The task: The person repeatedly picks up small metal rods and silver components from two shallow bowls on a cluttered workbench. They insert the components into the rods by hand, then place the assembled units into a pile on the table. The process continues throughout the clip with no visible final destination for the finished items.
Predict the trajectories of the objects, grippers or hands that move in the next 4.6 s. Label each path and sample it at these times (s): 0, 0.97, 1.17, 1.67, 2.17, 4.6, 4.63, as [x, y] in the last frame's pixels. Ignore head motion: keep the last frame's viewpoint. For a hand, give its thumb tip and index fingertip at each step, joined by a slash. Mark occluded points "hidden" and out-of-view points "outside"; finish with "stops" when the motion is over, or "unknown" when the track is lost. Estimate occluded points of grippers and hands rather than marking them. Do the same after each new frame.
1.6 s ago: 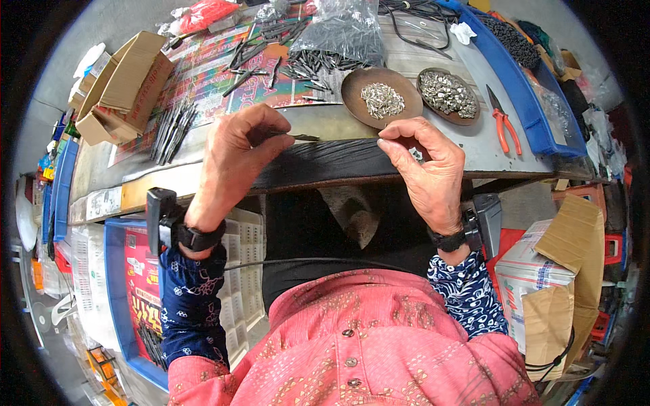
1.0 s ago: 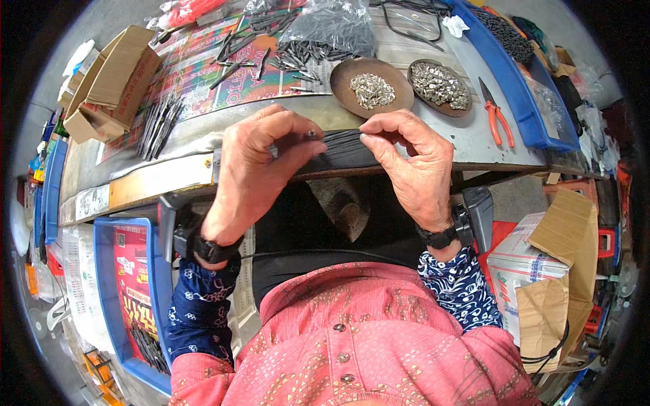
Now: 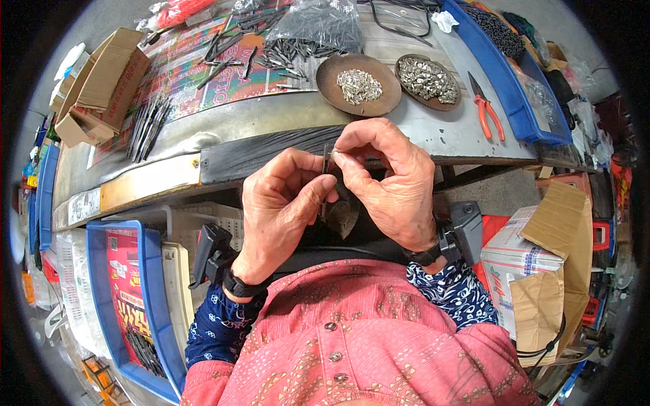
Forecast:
thin black rod: [325, 165] [325, 162] [326, 163] [333, 172] [290, 155] [315, 171] [315, 171]
left hand: [333, 179]/[329, 171] [324, 180]/[318, 165] [326, 181]/[320, 167] [333, 185]/[329, 177] [288, 161]/[291, 154] [306, 182]/[310, 185] [306, 182]/[310, 185]
right hand: [341, 155]/[343, 140] [337, 157]/[345, 140] [338, 158]/[346, 138] [340, 163]/[338, 153] [310, 127]/[311, 123] [320, 147]/[317, 141] [320, 147]/[317, 142]

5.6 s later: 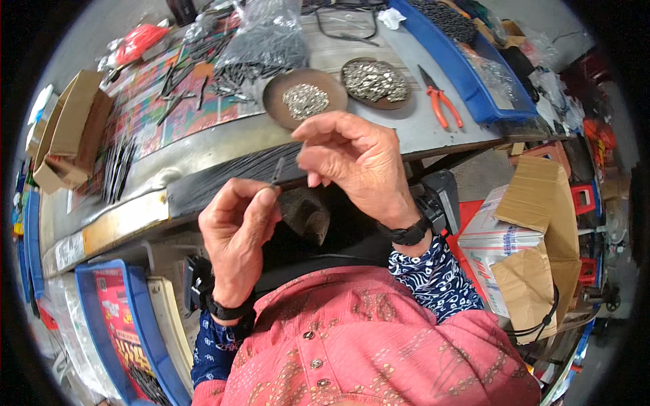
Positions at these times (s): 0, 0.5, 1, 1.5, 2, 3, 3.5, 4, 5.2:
thin black rod: [276, 175] [257, 149] [267, 139] [269, 143] [271, 142] [263, 147] [274, 159] [283, 161] [300, 167]
orange-handled pliers: [436, 95] [435, 92] [429, 80] [308, 113] [375, 91] [436, 96] [423, 80] [433, 94] [433, 94]
left hand: [268, 191]/[272, 195] [254, 164]/[260, 162] [262, 155]/[266, 151] [264, 157]/[267, 154] [265, 155]/[268, 154] [256, 160]/[262, 158] [266, 172]/[268, 165] [274, 182]/[273, 168] [289, 194]/[290, 179]
right hand: [304, 156]/[301, 136] [428, 103]/[447, 88] [436, 90]/[445, 86] [336, 138]/[332, 116] [352, 130]/[352, 104] [430, 104]/[443, 108] [412, 102]/[425, 91] [382, 113]/[388, 97] [301, 186]/[306, 173]

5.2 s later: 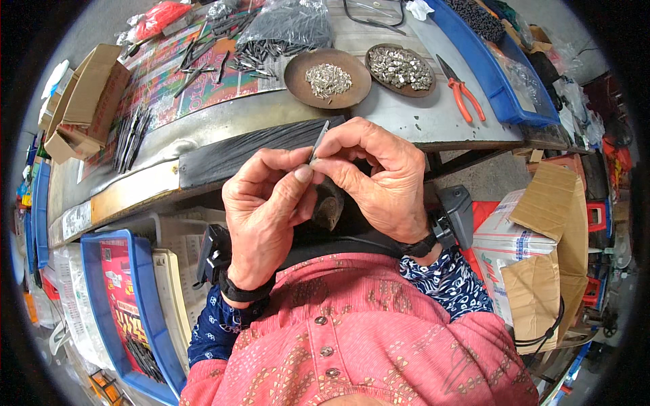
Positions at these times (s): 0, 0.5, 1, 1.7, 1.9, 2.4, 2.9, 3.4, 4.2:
thin black rod: [318, 143] [318, 151] [305, 153] [299, 142] [301, 143] [301, 144] [296, 144] [292, 146] [289, 138]
left hand: [304, 170]/[307, 155] [296, 174]/[300, 164] [288, 165]/[292, 160] [286, 166]/[289, 152] [289, 169]/[290, 156] [290, 168]/[292, 156] [283, 169]/[285, 157] [279, 170]/[281, 158] [279, 168]/[279, 160]
right hand: [318, 163]/[324, 150] [314, 165]/[338, 130] [317, 161]/[318, 131] [313, 164]/[307, 141] [305, 167]/[314, 150] [300, 152]/[318, 142] [280, 157]/[302, 94] [275, 161]/[303, 92] [276, 157]/[303, 157]

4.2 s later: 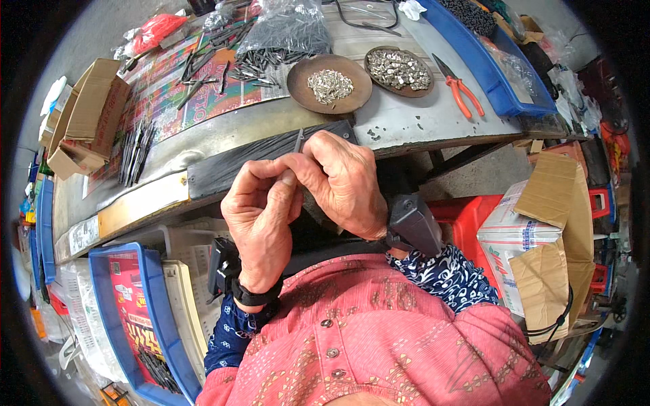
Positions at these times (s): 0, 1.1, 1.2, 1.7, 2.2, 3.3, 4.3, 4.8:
thin black rod: [298, 144] [249, 166] [235, 172] [312, 129] [296, 154] [214, 151] hidden hidden
left hand: [289, 175]/[289, 167] [233, 184]/[236, 175] [221, 191]/[226, 180] [291, 150]/[297, 144] [282, 178]/[285, 167] [209, 171]/[207, 161] [162, 125]/[159, 121] [191, 92]/[188, 91]
right hand: [285, 163]/[311, 162] [310, 143]/[335, 146] [309, 144]/[333, 146] [307, 143]/[327, 145] [289, 178]/[307, 163] [293, 166]/[314, 162] [341, 118]/[341, 108] [343, 115]/[345, 108]

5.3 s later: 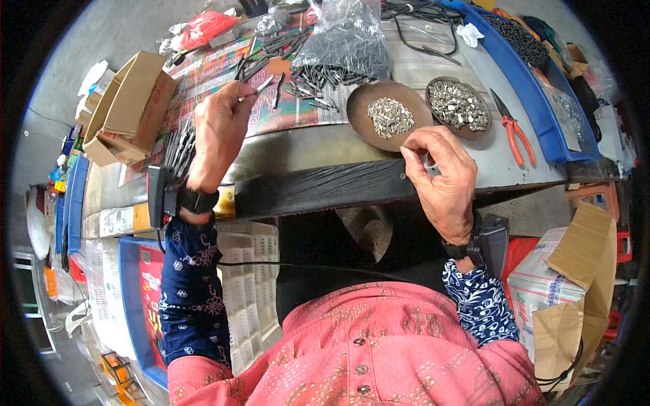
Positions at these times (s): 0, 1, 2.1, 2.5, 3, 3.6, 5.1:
thin black rod: [260, 87] [347, 223] [348, 213] [352, 217] [316, 200] [296, 202] [342, 222]
left hand: [253, 99]/[250, 96] [349, 225]/[347, 205] [349, 224]/[345, 204] [353, 228]/[355, 212] [321, 205]/[322, 201] [300, 206]/[301, 208] [336, 220]/[342, 222]
right hand: [407, 152]/[413, 146] [370, 202]/[363, 190] [361, 202]/[366, 183] [361, 206]/[359, 188] [350, 157]/[352, 152] [326, 103]/[325, 97] [357, 210]/[353, 196]

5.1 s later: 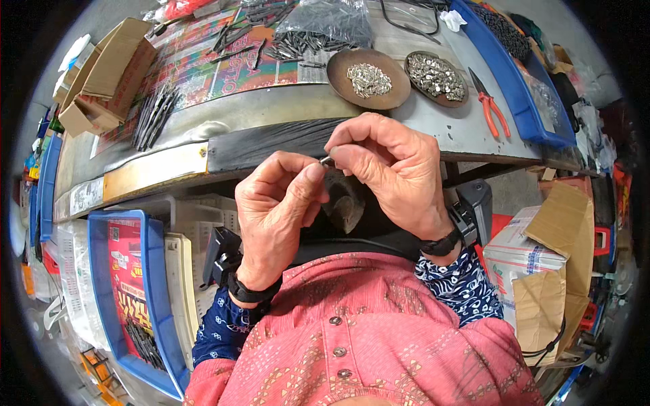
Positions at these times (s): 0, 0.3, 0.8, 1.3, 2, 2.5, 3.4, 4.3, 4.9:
thin black rod: [323, 161] [324, 163] [326, 167] [328, 162] [337, 163] [322, 124] [342, 105] stops
orange-handled pliers: [486, 100] [486, 100] [486, 100] [486, 100] [486, 100] [482, 89] [468, 80] [381, 108] [488, 102]
left hand: [314, 167]/[320, 171] [316, 171]/[321, 174] [322, 174]/[322, 177] [319, 170]/[323, 176] [330, 170]/[331, 177] [314, 135]/[318, 136] [335, 119]/[338, 116] [341, 120]/[342, 119] [335, 120]/[339, 120]
right hand: [337, 154]/[333, 142] [335, 151]/[334, 143] [332, 153]/[329, 146] [326, 143]/[336, 144] [330, 142]/[348, 154] [471, 106]/[482, 99] [461, 96]/[488, 82] [399, 116]/[405, 103] [483, 110]/[493, 114]

